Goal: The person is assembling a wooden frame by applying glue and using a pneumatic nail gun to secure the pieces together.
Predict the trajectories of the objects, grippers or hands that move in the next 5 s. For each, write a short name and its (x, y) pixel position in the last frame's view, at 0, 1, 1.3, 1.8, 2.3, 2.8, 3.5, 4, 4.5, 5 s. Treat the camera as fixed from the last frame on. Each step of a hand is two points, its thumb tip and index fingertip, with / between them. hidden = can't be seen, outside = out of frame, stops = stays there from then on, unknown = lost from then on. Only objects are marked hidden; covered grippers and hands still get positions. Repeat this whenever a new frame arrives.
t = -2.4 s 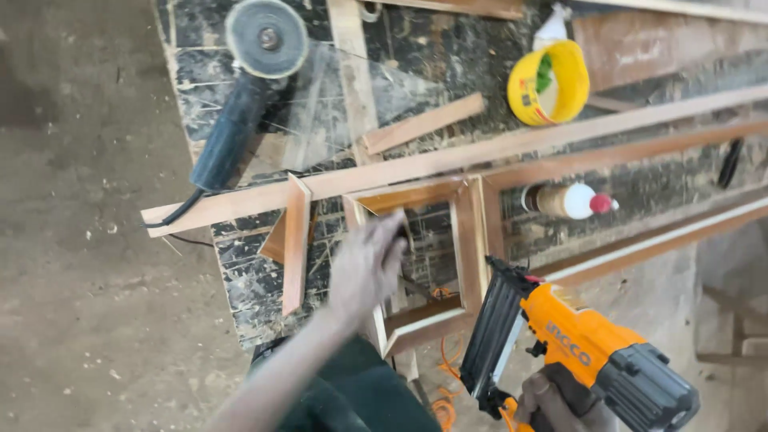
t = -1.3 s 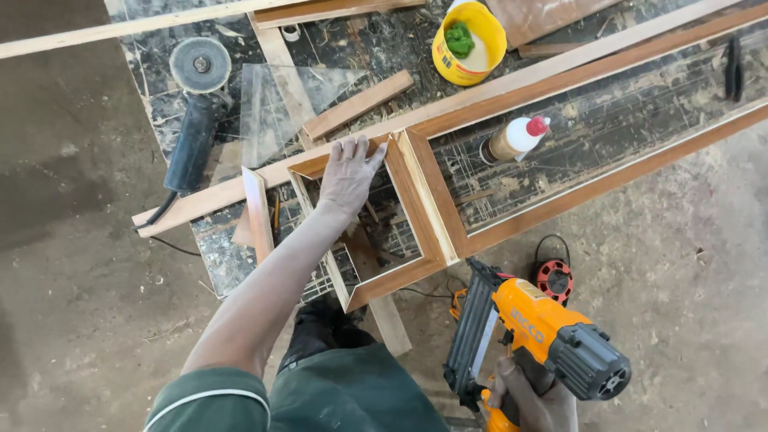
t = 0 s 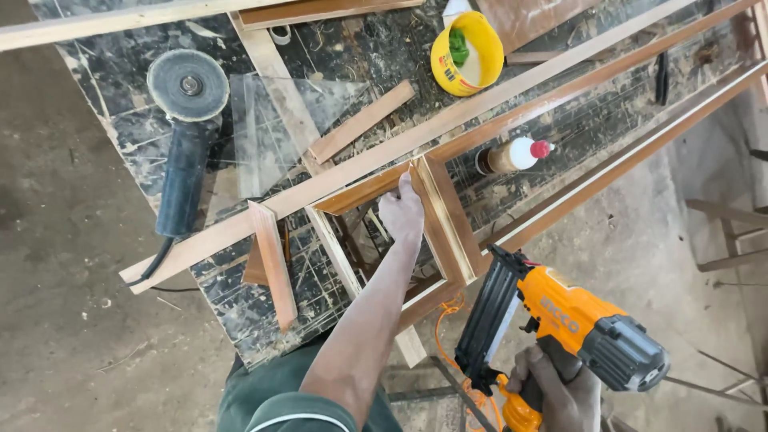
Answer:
orange pneumatic nail gun: (558, 324) (518, 203) (524, 200) (552, 174) (508, 196) (489, 201) (486, 202) (483, 197) (484, 196) (475, 185)
left hand: (405, 174)/(404, 189) (406, 174)/(406, 189) (405, 175)/(407, 195) (405, 173)/(397, 177) (404, 183)/(405, 187) (417, 200)/(418, 197) (424, 212)/(428, 203) (427, 219)/(429, 202) (428, 221)/(431, 199) (425, 214)/(428, 194)
right hand: (533, 350)/(539, 337) (509, 233)/(512, 230) (513, 229)/(516, 231) (546, 211)/(546, 213) (501, 230)/(503, 238) (483, 230)/(484, 234) (472, 231)/(475, 234) (468, 228)/(464, 218) (464, 225)/(461, 217) (465, 216)/(462, 210)

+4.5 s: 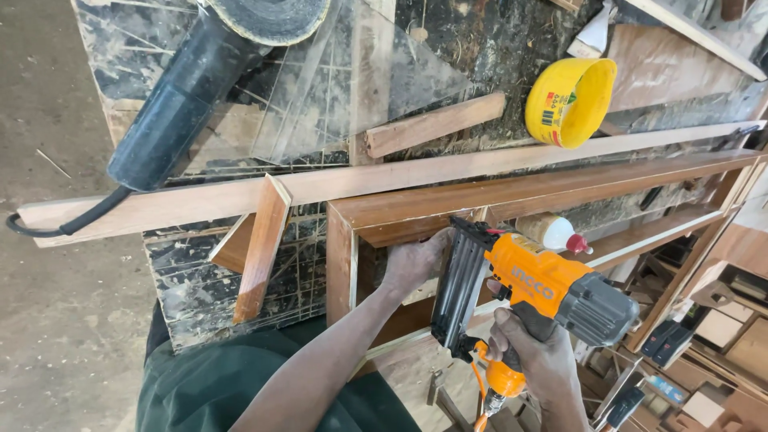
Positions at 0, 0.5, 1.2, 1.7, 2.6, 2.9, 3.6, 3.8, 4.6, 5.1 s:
orange pneumatic nail gun: (534, 292) (534, 278) (588, 342) (555, 272) (567, 284) (574, 267) (541, 231) (540, 235) (631, 279) (631, 279)
left hand: (433, 248)/(449, 228) (432, 238)/(447, 220) (450, 196)/(432, 200) (425, 255)/(419, 230) (419, 200)/(456, 139) (420, 198)/(463, 141) (437, 209)/(478, 181) (430, 206)/(463, 183) (400, 195)/(443, 167) (368, 202)/(412, 162)
right hand: (499, 314)/(493, 293) (506, 307)/(500, 290) (547, 347)/(548, 340) (528, 281)/(534, 259) (560, 294)/(557, 269) (542, 272)/(567, 241) (510, 242)/(529, 212) (510, 232)/(526, 211) (634, 295)/(635, 279) (658, 288)/(664, 269)

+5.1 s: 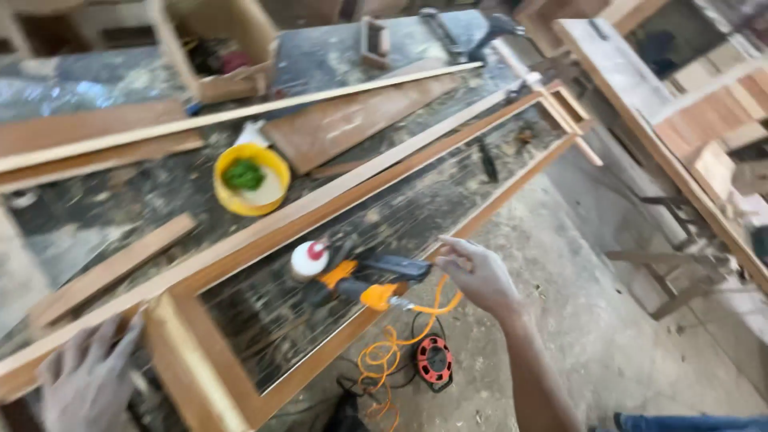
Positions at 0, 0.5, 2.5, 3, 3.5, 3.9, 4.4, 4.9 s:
claw hammer with black handle: (490, 36) hidden hidden hidden (525, 173) (532, 270) (314, 320) (266, 321)
left hand: (114, 372)/(128, 321) (218, 372)/(214, 344) (462, 174)/(458, 166) unknown
right hand: (440, 261)/(443, 238) (543, 288)/(539, 275) unknown

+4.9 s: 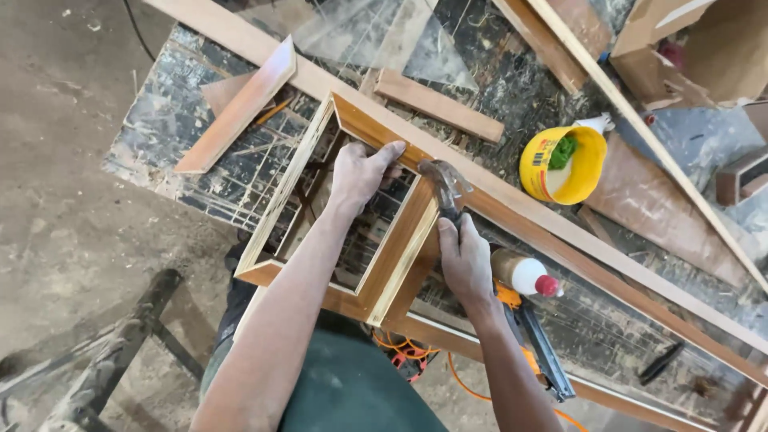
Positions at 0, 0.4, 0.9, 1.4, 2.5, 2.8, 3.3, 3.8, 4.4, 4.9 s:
claw hammer with black handle: (451, 216) (449, 206) (443, 216) (485, 246) (470, 271) (454, 261) (439, 257) stops
mitered wooden trim piece: (238, 108) (238, 108) (238, 108) (238, 108) (238, 108) (257, 108) (247, 107) (240, 216) (159, 148) (153, 90)
shorter mitered wooden trim piece: (314, 292) (314, 292) (314, 292) (314, 292) (314, 292) (314, 292) (314, 292) (314, 292) (276, 256) (415, 245)
left hand: (399, 147)/(398, 158) (398, 148)/(397, 156) (398, 149)/(396, 164) (417, 165)/(393, 173) (321, 195)/(327, 194) (240, 121)/(232, 100) (243, 105)/(235, 78) (226, 233)/(264, 213) (133, 153)/(181, 155) (82, 82)/(130, 44)
right hand: (444, 223)/(451, 229) (450, 229)/(451, 230) (448, 227)/(451, 232) (470, 251)/(460, 260) (465, 273)/(473, 282) (449, 265)/(469, 263) (471, 277)/(483, 276) (357, 287)/(366, 274) (249, 263)/(278, 221) (383, 238)/(391, 233)

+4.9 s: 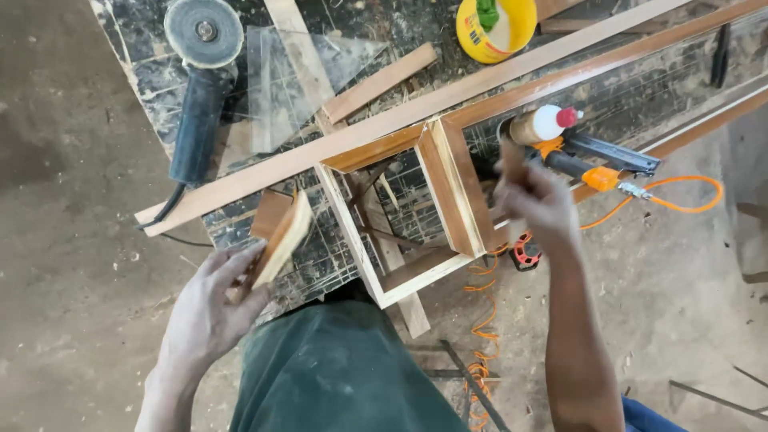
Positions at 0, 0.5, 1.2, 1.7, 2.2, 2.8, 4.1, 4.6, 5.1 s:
mitered wooden trim piece: (274, 250) (383, 250) (426, 249) (401, 241) (383, 239) (387, 237) (391, 221) (392, 217) (388, 214)
shorter mitered wooden trim piece: (512, 174) (553, 173) stops
left hand: (273, 287)/(265, 241) (388, 267)/(413, 247) (419, 269)/(437, 245) (406, 241)/(386, 225) (373, 214)/(367, 210) (369, 192)/(363, 190) (356, 151)/(352, 152) (363, 148)/(360, 150) (386, 199)/(358, 170)
right hand: (496, 195)/(495, 185) (519, 189)/(516, 183) (512, 281)/(521, 265) (422, 267)/(417, 255) (406, 257)/(402, 247) (400, 247)/(397, 241) (416, 284)/(419, 270) (411, 284)/(416, 269) (410, 278)/(418, 264)

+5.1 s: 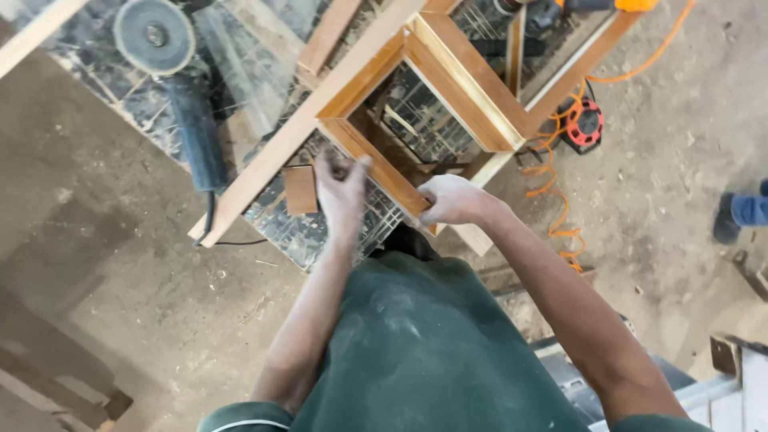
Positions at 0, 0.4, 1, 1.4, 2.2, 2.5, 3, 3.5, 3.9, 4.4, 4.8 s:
glue bottle with red cap: outside outside outside outside outside outside (584, 248) (573, 241) (561, 233) (493, 242) (464, 235)
mitered wooden trim piece: (378, 172) (382, 173) (380, 169) (365, 164) (383, 132) (379, 256) (311, 237) (330, 191) (335, 223) (335, 241) (332, 242)
left hand: (364, 157)/(329, 142) (394, 190)/(354, 162) (391, 161)/(325, 150) (380, 155)/(329, 145) (401, 148)/(342, 140) (372, 220)/(339, 211) (294, 220)/(309, 204) (330, 215)/(322, 189) (366, 230)/(362, 193) (350, 256)/(354, 216) (350, 254)/(355, 216)
right hand: (424, 223)/(427, 207) (426, 226)/(427, 210) (423, 224)/(423, 209) (415, 228)/(416, 220) outside outside (611, 227)/(643, 189) (566, 252)/(577, 238) (562, 257)/(567, 221) (545, 272)/(531, 177) (527, 263)/(491, 164)

